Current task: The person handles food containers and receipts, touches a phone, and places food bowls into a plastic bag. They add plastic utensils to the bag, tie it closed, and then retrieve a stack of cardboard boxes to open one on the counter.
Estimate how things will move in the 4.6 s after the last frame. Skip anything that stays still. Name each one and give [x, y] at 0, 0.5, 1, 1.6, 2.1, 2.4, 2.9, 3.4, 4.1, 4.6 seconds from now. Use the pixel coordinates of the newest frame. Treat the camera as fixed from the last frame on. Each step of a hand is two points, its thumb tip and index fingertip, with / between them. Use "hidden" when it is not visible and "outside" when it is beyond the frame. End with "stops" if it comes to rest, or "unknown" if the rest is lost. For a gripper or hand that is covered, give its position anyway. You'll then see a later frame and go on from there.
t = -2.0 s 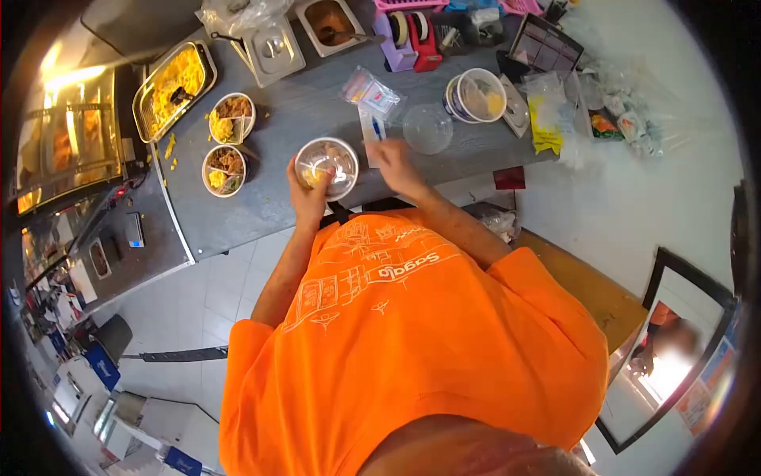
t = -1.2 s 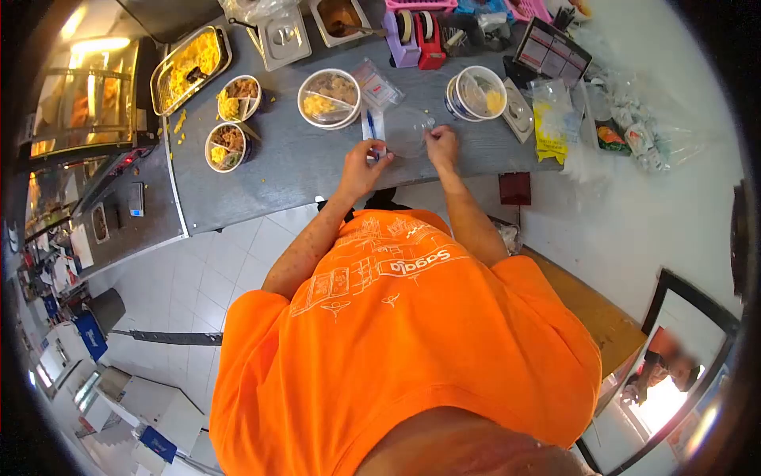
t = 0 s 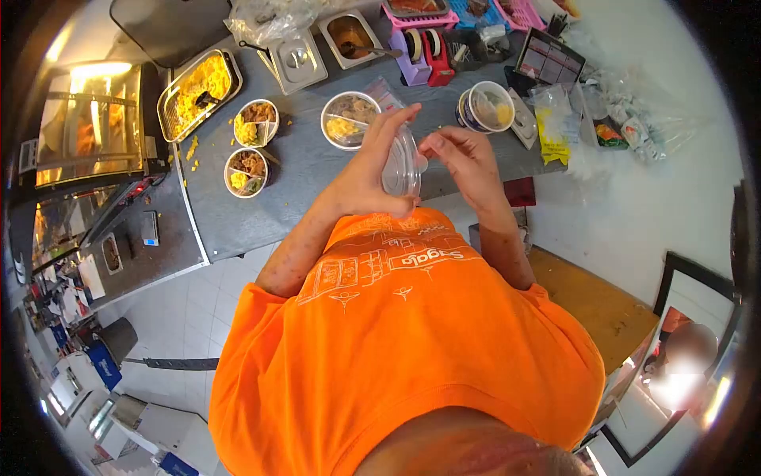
clear round plastic lid: [403, 163] [430, 161] [436, 171] [426, 196] [420, 183] [415, 179] [404, 169] [389, 156] [495, 210] [473, 400]
clear round plastic lid: [400, 163] [427, 161] [433, 172] [424, 196] [417, 184] [413, 179] [402, 169] [387, 156] [494, 209] [473, 400]
left hand: [411, 201]/[419, 115] [440, 196]/[447, 113] [446, 209]/[457, 122] [447, 217]/[459, 156] [415, 189]/[415, 174] [420, 188]/[421, 168] [412, 213]/[409, 203] [365, 167]/[346, 153] [469, 267]/[491, 257] [454, 409]/[458, 404]
right hand: [431, 143]/[422, 146] [470, 157]/[458, 158] [470, 168]/[462, 172] [438, 173]/[429, 177] [435, 153]/[424, 153] [440, 200]/[433, 195] [434, 211]/[422, 202] [417, 160]/[408, 131] [484, 258]/[489, 261] [458, 428]/[460, 427]

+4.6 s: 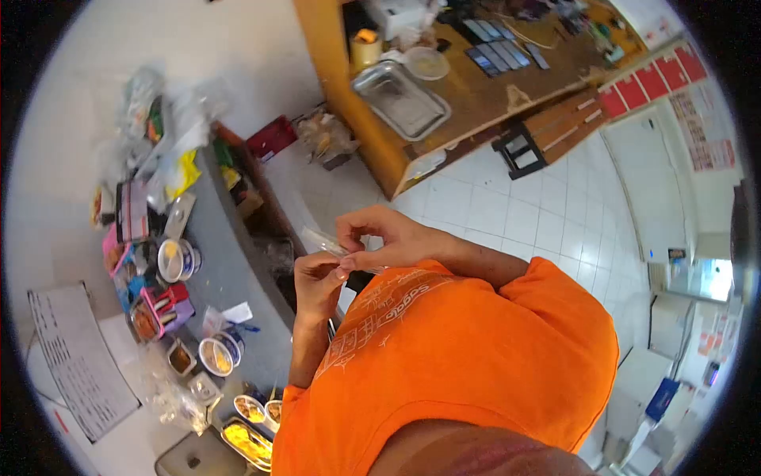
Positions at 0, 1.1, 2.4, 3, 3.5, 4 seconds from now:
clear round plastic lid: [325, 245] [566, 76] hidden [516, 62] stops
clear round plastic lid: [323, 246] [566, 74] hidden [517, 59] stops
left hand: [340, 271]/[342, 260] [571, 82]/[570, 84] unknown
right hand: [348, 272]/[361, 257] [578, 81]/[580, 81] [498, 34]/[492, 29] [498, 36]/[493, 31] [484, 31]/[478, 23] [487, 36]/[481, 30]

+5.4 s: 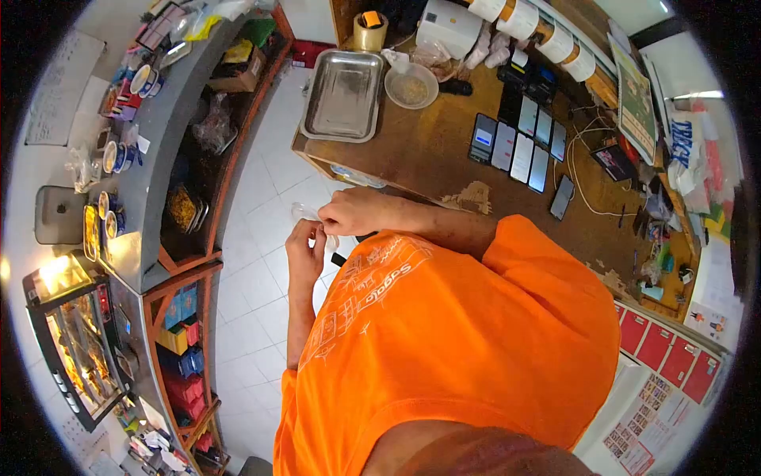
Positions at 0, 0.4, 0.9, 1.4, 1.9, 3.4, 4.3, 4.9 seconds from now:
clear round plastic lid: [313, 223] [350, 154] [426, 141] [426, 141] [420, 144] hidden [119, 222] [118, 223]
clear round plastic lid: [310, 224] [290, 192] [363, 149] [371, 146] [308, 163] [122, 266] stops
left hand: [322, 228]/[321, 230] [275, 210]/[277, 215] [343, 140]/[344, 153] [360, 131]/[359, 144] [284, 162]/[291, 170] [102, 243]/[108, 240] [114, 232]/[118, 228] [110, 243]/[108, 247]
right hand: [328, 223]/[335, 215] [360, 156]/[365, 155] [477, 151]/[481, 145] [494, 145]/[500, 135] [417, 169]/[419, 157] [115, 201]/[122, 200] [110, 216]/[114, 210] [108, 211]/[115, 206]

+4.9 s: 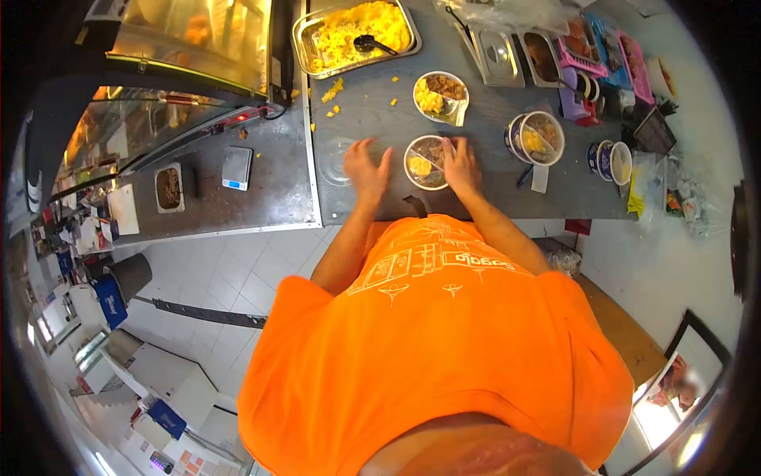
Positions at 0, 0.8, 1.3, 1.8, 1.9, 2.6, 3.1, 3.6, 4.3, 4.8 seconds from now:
paper bowl of egg and meat: [429, 163] [431, 166] [431, 166] [431, 166] [431, 166] [431, 166] [431, 166] [442, 170] [493, 150] [493, 150]
paper bowl of egg and meat: [441, 96] [441, 96] [436, 95] [434, 93] [434, 94] [448, 96] [440, 142] [444, 167] [494, 146] [495, 145]
clear round plastic lid: [341, 162] [423, 121] [435, 94] [433, 95] [434, 96] [447, 96] [439, 142] [440, 165] [492, 144] [496, 144]
white paper receipt: [540, 178] [540, 178] [540, 178] [540, 178] [540, 178] [540, 178] [540, 178] [540, 178] [540, 178] [567, 177]
left hand: [387, 152]/[373, 140] [431, 143]/[435, 123] [410, 84]/[422, 89] [417, 98]/[417, 96] [420, 95]/[419, 91] [455, 93]/[449, 70] [436, 129]/[427, 114] [441, 161]/[431, 147] [453, 140]/[455, 138] [556, 203]/[549, 203]
right hand: [449, 142]/[455, 145] [431, 154]/[422, 101] [420, 108]/[430, 73] [422, 106]/[425, 72] [424, 106]/[424, 73] [469, 95]/[471, 87] [473, 143]/[468, 143] [573, 128]/[588, 128] [570, 161]/[566, 158] [564, 181]/[561, 177]

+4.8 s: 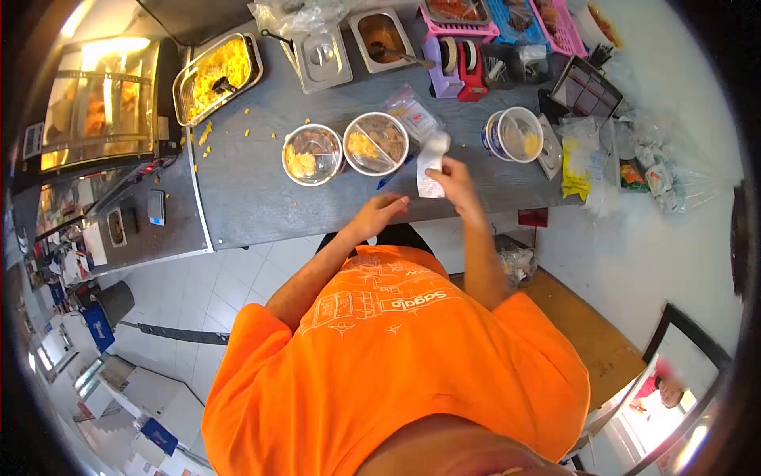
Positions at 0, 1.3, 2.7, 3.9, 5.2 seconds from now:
stack of lidded food bowls: [376, 144] [376, 144] [379, 144] [524, 189] [523, 192]
paper bowl of egg and meat: [319, 159] hidden [320, 160] hidden [466, 164]
paper bowl of egg and meat: [312, 155] [312, 155] [316, 151] [477, 161] [477, 161]
clear round plastic lid: [312, 154] [312, 154] [316, 150] [479, 162] [479, 162]
white paper receipt: [432, 167] [371, 147] [378, 160] [524, 197] [533, 205]
left hand: [405, 202]/[407, 203] [383, 179]/[378, 155] [305, 149]/[315, 143] [418, 176]/[408, 161] [171, 265]/[179, 263]
right hand: [427, 172]/[426, 168] [452, 98]/[454, 98] [380, 154]/[393, 139] [539, 187]/[565, 179] outside

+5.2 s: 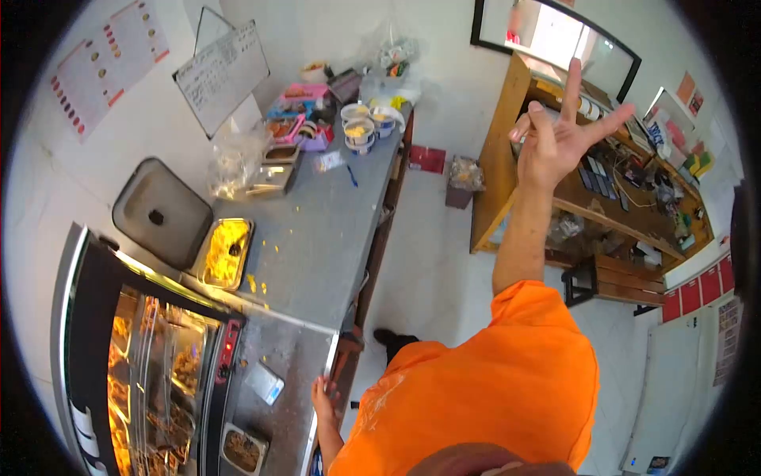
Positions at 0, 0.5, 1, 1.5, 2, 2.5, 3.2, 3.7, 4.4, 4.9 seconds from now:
clear plastic bag: hidden hidden hidden [397, 107] [397, 107] [403, 110] [410, 101] [454, 97] [489, 124] [475, 151]
left hand: [319, 379]/[325, 377] [362, 361]/[364, 356] [451, 237]/[451, 241] [421, 135]/[419, 137] [429, 99]/[427, 99] [416, 75]/[411, 75] [418, 83]/[418, 76] [419, 68]/[426, 74] [447, 101]/[449, 103] [435, 115]/[438, 120]
right hand: [539, 108]/[630, 109] [442, 315]/[436, 295] [490, 259]/[488, 250] [454, 133]/[450, 138] [430, 76]/[428, 79] [420, 87]/[420, 88] [428, 62]/[427, 63] [468, 58]/[472, 63] [515, 75]/[519, 79] [505, 96]/[507, 96]

